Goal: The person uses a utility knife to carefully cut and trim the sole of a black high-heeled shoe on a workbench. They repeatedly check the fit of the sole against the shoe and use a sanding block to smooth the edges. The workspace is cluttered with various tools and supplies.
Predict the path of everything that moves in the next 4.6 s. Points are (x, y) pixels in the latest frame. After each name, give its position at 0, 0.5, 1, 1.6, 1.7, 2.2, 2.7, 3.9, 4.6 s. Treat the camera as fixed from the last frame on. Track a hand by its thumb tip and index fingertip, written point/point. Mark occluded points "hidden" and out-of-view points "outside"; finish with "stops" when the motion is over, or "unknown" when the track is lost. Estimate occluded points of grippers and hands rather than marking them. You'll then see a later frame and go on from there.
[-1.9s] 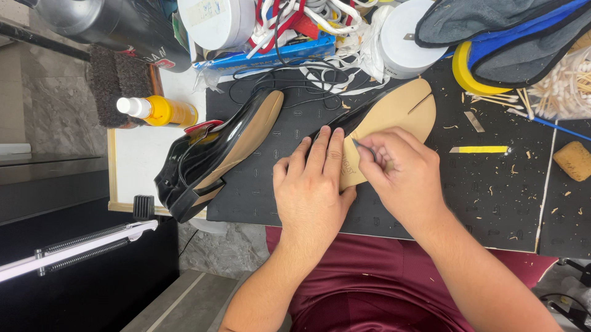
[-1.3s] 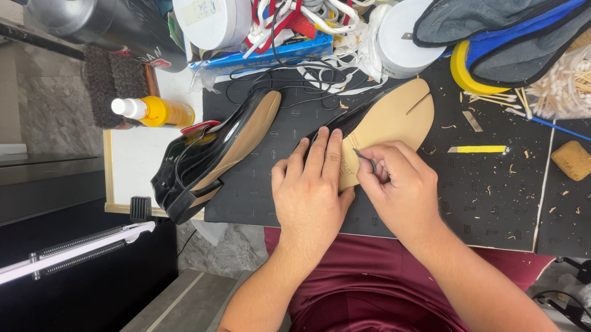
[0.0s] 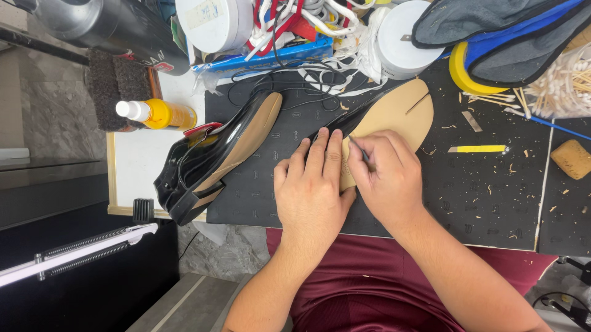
black split-toe shoe with tan sole: (351, 150) (351, 151) (350, 151) (350, 151) (351, 150) (352, 153) (351, 157) (356, 166) (352, 157)
small blue-gray rectangular scraper: (360, 148) (365, 157) (362, 157) (372, 174) (380, 186) (401, 188) (407, 198) (384, 159) (379, 174)
left hand: (347, 184)/(335, 131) (347, 187)/(335, 131) (348, 184)/(334, 131) (346, 185)/(333, 131) (347, 189)/(333, 131) (365, 192)/(330, 133) (339, 144)/(331, 138) (343, 190)/(313, 155) (333, 172)/(331, 134)
right hand: (353, 146)/(360, 146) (357, 155)/(365, 154) (356, 155)/(361, 152) (363, 169)/(371, 170) (369, 181)/(377, 181) (394, 194)/(396, 184) (416, 202)/(408, 195) (381, 164)/(383, 147) (377, 177)/(382, 168)

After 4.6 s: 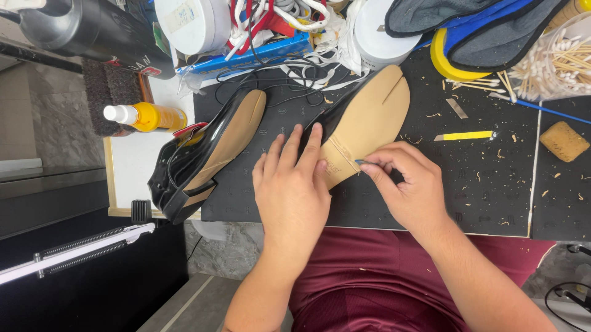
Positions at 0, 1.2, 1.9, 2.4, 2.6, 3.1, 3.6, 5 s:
small blue-gray rectangular scraper: (364, 163) (347, 149) (362, 165) (394, 180) (394, 180) (394, 180) hidden hidden
short steel utility blade: (456, 108) (456, 108) (456, 108) (456, 109) (457, 109) (409, 143) (355, 161) (355, 161)
left hand: (319, 162)/(314, 126) (335, 183)/(317, 127) (335, 181)/(314, 123) stops
right hand: (364, 167)/(369, 158) (347, 153)/(353, 148) (361, 170)/(366, 161) (467, 123)/(478, 115) (470, 122)/(474, 122) (420, 156)/(422, 149) (365, 171)/(362, 156) (366, 171)/(358, 156)

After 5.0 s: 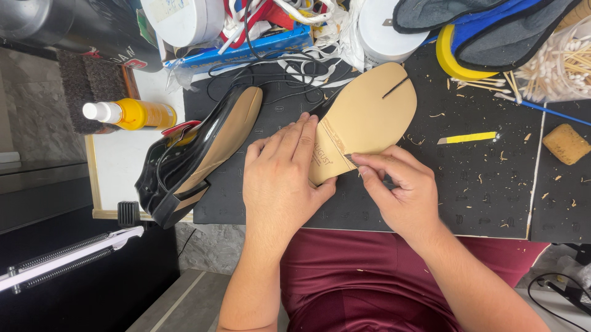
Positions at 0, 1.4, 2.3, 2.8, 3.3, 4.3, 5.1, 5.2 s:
right hand: (363, 170)/(355, 155) (359, 171)/(351, 155) (360, 174)/(354, 161) (369, 176)/(368, 159) (364, 178)/(363, 162) (359, 174)/(356, 163) stops

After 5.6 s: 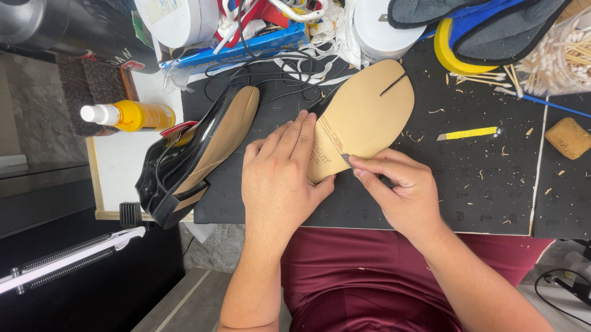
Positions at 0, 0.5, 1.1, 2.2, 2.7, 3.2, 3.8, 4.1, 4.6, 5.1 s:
short steel utility blade: (349, 160) (352, 166) (405, 160) (357, 143) (340, 151) (342, 162) (342, 168) stops
left hand: (327, 178)/(311, 114) (327, 180)/(309, 115) (312, 181)/(316, 109) (331, 157)/(319, 143) (329, 178)/(315, 105) stops
right hand: (359, 173)/(352, 159) (362, 177)/(356, 164) (416, 163)/(414, 153) (363, 148)/(364, 140) (346, 156)/(347, 148) (347, 163)/(347, 158) (348, 171)/(345, 165) stops

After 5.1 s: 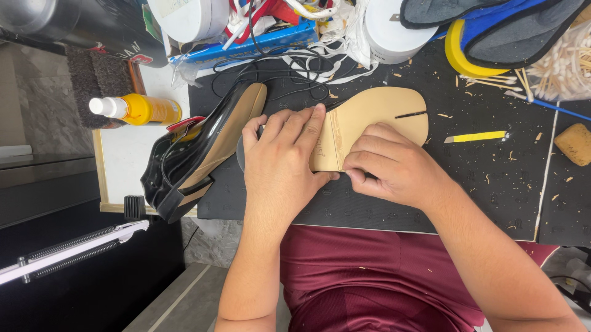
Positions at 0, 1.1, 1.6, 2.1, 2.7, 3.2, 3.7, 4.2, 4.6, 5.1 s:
short steel utility blade: (346, 169) (348, 118) (342, 123) (347, 168) (392, 142) (390, 142) (387, 145) (391, 142) (392, 138) (421, 118)
left hand: (331, 180)/(321, 105) (338, 181)/(324, 112) (338, 182)/(325, 111) (337, 182)/(324, 112) (340, 206)/(349, 150) (340, 188)/(322, 183) (341, 184)/(330, 114) (319, 165)/(312, 130) (199, 175)/(195, 159) (300, 194)/(260, 157)
right hand: (351, 171)/(350, 166) (352, 125)/(356, 118) (345, 129)/(347, 120) (357, 179)/(349, 165) (398, 143)/(393, 137) (397, 143)/(394, 137) (396, 146)/(393, 140) (396, 144)/(395, 140) (398, 141)/(397, 137) (426, 125)/(429, 120)

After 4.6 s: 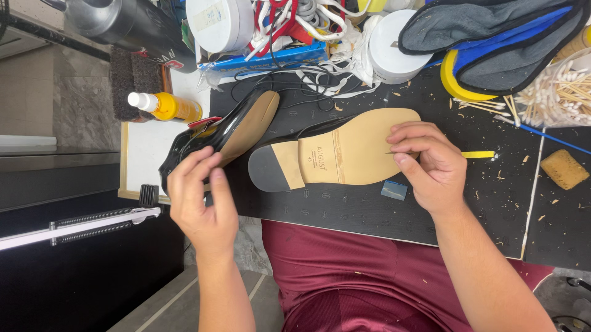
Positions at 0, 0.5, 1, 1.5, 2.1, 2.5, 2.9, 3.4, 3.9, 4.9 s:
small blue-gray rectangular scraper: (394, 190) (394, 190) (394, 190) (373, 174) (357, 163) (347, 150) (343, 138) (348, 153) (347, 149) (352, 152)
short steel utility blade: (392, 153) (421, 138) (447, 157) stops
left hand: (218, 170)/(216, 155) (305, 195)/(272, 157) (333, 188)/(326, 125) (335, 194)/(325, 131) (333, 189)/(323, 130) (334, 189)/(324, 131) (336, 186)/(325, 131) (333, 188)/(322, 131) (332, 186)/(322, 130) (335, 184)/(326, 129)
right hand: (396, 155)/(396, 151) (424, 143)/(426, 139) (397, 205)/(408, 183) (373, 182)/(376, 165) (353, 165)/(359, 159) (347, 152)/(353, 151) (346, 141)/(351, 140) (347, 153)/(352, 153) (346, 145)/(351, 145) (352, 156)/(358, 157)

